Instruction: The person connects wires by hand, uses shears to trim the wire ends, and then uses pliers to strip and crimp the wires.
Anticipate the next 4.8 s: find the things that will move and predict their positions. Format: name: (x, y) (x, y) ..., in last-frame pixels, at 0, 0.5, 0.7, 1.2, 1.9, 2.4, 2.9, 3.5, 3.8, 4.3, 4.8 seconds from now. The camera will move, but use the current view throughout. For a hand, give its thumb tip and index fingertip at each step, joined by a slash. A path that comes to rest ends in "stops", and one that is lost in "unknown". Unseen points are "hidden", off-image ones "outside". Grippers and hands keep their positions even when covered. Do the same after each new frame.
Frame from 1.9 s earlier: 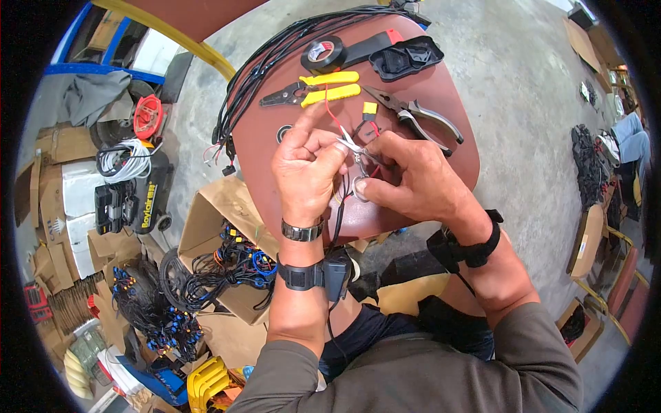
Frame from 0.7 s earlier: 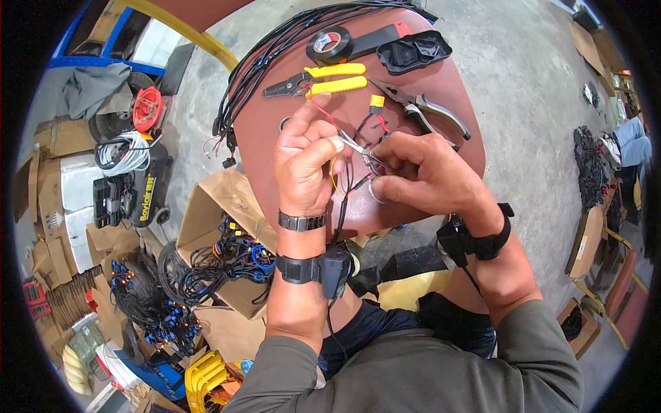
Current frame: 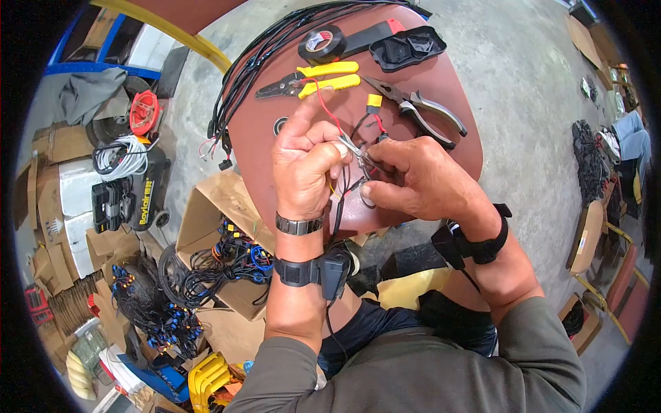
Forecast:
small silver scissors: (362, 158) (366, 158) (365, 158) (363, 159) (367, 159) (367, 160) (368, 161) (364, 155) (373, 157) (375, 158) (371, 143)
left hand: (339, 147)/(327, 90) (339, 148)/(328, 92) (336, 148)/(330, 93) (335, 147)/(329, 96) (346, 154)/(344, 98) (343, 154)/(342, 95) (340, 152)/(341, 96) (338, 142)/(333, 104) (347, 145)/(328, 96) (351, 144)/(327, 94) (334, 137)/(333, 113)
right hand: (372, 190)/(387, 173) (379, 188)/(378, 164) (378, 188)/(375, 165) (373, 192)/(384, 177) (380, 195)/(381, 160) (381, 191)/(399, 175) (382, 193)/(381, 171) (374, 180)/(361, 175) (382, 178)/(370, 177) (385, 180)/(375, 176) (378, 174)/(383, 157)

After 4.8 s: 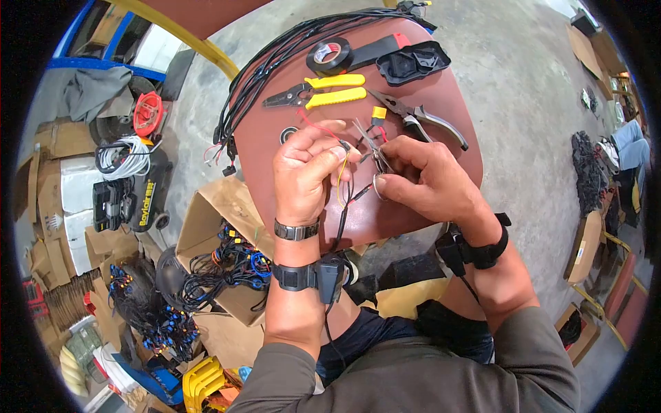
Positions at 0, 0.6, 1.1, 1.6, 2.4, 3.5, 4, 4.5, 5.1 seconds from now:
small silver scissors: (376, 155) (367, 162) (371, 165) (371, 166) (374, 176) (375, 181) (371, 181) (387, 181) (385, 187)
wire harness with red leads, fuse holder and yellow plug: (345, 156) (345, 156) (351, 158) (352, 160) (355, 161) (341, 162) (334, 176) (328, 172) (340, 149)
left hand: (341, 148)/(339, 124) (342, 147)/(335, 117) (353, 151)/(334, 104) (353, 153)/(334, 105) (349, 156)/(338, 103) (336, 158)/(329, 114) (329, 173)/(328, 143) (314, 165)/(321, 150) (331, 147)/(337, 134)
right hand: (382, 185)/(387, 169) (379, 196)/(385, 165) (385, 198)/(390, 165) (381, 197)/(399, 173) (387, 204)/(403, 189) (378, 211)/(373, 198) (386, 215)/(381, 194) (413, 208)/(405, 187) (407, 187)/(397, 172)

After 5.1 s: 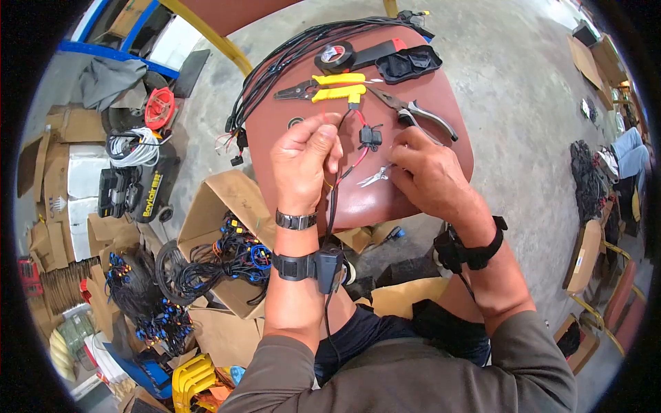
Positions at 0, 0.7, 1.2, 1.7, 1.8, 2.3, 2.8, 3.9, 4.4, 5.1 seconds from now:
long-nose pliers with grey and black handles: (407, 109) (407, 109) (407, 109) (407, 109) (407, 109) (411, 113) (441, 94) (424, 110) (412, 117) (400, 108)
wire harness with red leads, fuse holder and yellow plug: (340, 131) (379, 147) (378, 149) (380, 158) (376, 157) (346, 142) (324, 131) (334, 122) (319, 123) (361, 132)
left hand: (332, 128)/(338, 119) (374, 155)/(374, 139) (371, 156)/(372, 149) (374, 162)/(375, 156) (372, 163)/(372, 157) (344, 145)/(344, 141) (316, 133)/(318, 127) (324, 125)/(328, 122) (309, 122)/(317, 122) (352, 137)/(357, 132)
right hand: (400, 170)/(390, 156) (401, 111)/(392, 119) (404, 117)/(406, 131) (411, 123)/(414, 136) (414, 122)/(418, 140) (433, 140)/(430, 118) (475, 113)/(450, 106) (435, 147)/(431, 136) (423, 144)/(420, 136) (425, 126)/(423, 109)

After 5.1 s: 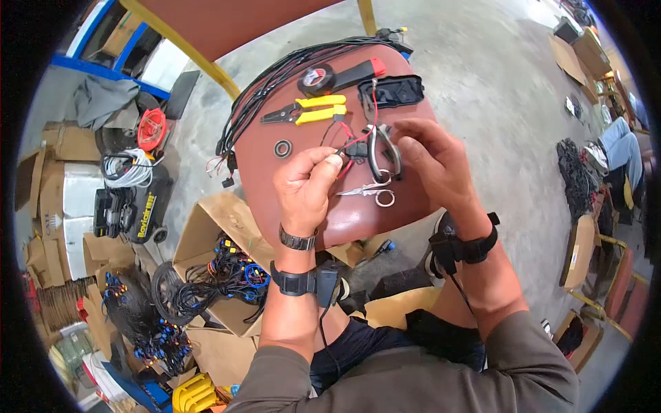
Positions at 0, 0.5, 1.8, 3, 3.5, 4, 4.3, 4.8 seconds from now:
long-nose pliers with grey and black handles: (376, 131) (376, 131) (376, 131) (376, 131) (378, 127) (396, 108) (368, 148) (385, 140)
wire harness with red leads, fuse holder and yellow plug: (341, 154) (354, 156) (343, 169) (332, 168) (341, 165) (336, 159) (327, 157) (330, 159)
left hand: (333, 159)/(337, 154) (347, 162)/(346, 155) (349, 176)/(342, 157) (326, 160)/(325, 147) (346, 173)/(338, 153) (339, 165)/(335, 149) (327, 161)/(325, 153) (327, 162)/(327, 155)
right hand: (402, 144)/(399, 127) (392, 164)/(384, 165) (351, 184)/(352, 180) (353, 193)/(354, 187) (393, 162)/(389, 124) (433, 142)/(401, 116) (390, 178)/(371, 152) (402, 169)/(392, 137)

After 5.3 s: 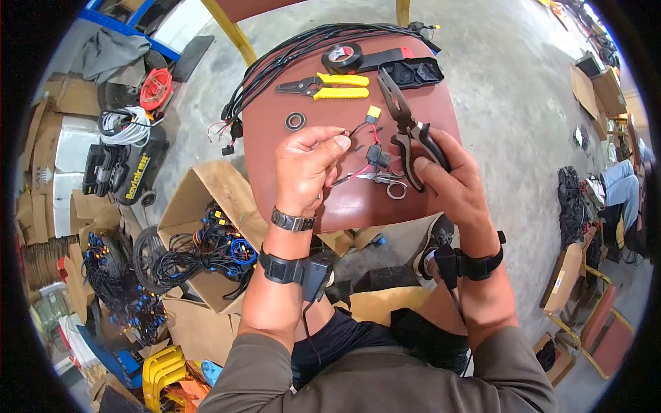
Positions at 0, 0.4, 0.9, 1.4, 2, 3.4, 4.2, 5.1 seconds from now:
long-nose pliers with grey and black handles: (410, 131) (402, 138) (385, 139) (382, 142) (389, 151) (389, 151) (384, 154) (407, 119)
wire harness with red leads, fuse holder and yellow plug: (349, 138) (353, 139) (357, 151) (361, 153) (367, 151) (363, 147) (357, 144) (346, 132)
left hand: (344, 140)/(345, 134) (350, 141)/(349, 135) (353, 150)/(357, 138) (354, 153)/(359, 141) (363, 153)/(364, 153) (359, 146)/(357, 151) (353, 142)/(351, 143) (342, 133)/(338, 128)
right hand: (419, 162)/(411, 132) (417, 160)/(412, 129) (417, 159)/(399, 129) (410, 162)/(394, 131) (407, 171)/(396, 140) (407, 171)/(399, 144) (395, 180)/(392, 170) (417, 142)/(417, 119)

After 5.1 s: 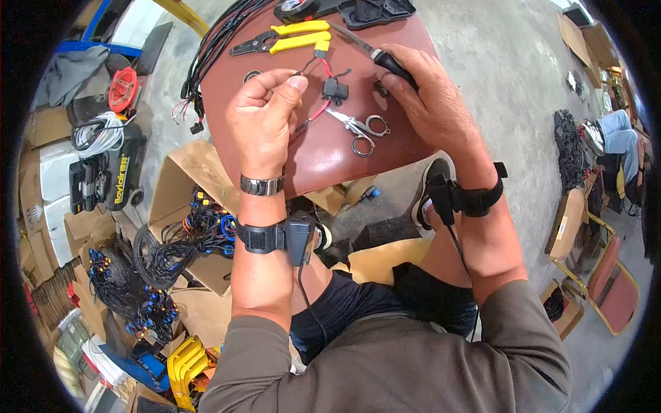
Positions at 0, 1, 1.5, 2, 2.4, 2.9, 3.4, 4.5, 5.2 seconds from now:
small silver scissors: (357, 127) (352, 121) (343, 84) (347, 85) (347, 90) (353, 104) (359, 88) (344, 114) (329, 124)
wire harness with red leads, fuse holder and yellow plug: (305, 78) (285, 85) (307, 78) (322, 83) (325, 88) (324, 95) (319, 87) (277, 96) (316, 94)
left hand: (299, 80)/(295, 76) (277, 83)/(282, 79) (298, 80)/(305, 76) (318, 84)/(323, 79) (322, 88)/(328, 81) (323, 98)/(328, 91) (314, 92)/(319, 85) (260, 97)/(264, 84) (308, 99)/(305, 84)
right hand: (392, 79)/(388, 53) (373, 131)/(367, 114) (353, 107)/(346, 88) (365, 124)/(357, 79) (367, 125)/(356, 82) (376, 137)/(363, 100) (376, 120)/(368, 92) (365, 109)/(358, 95) (339, 113)/(328, 98)

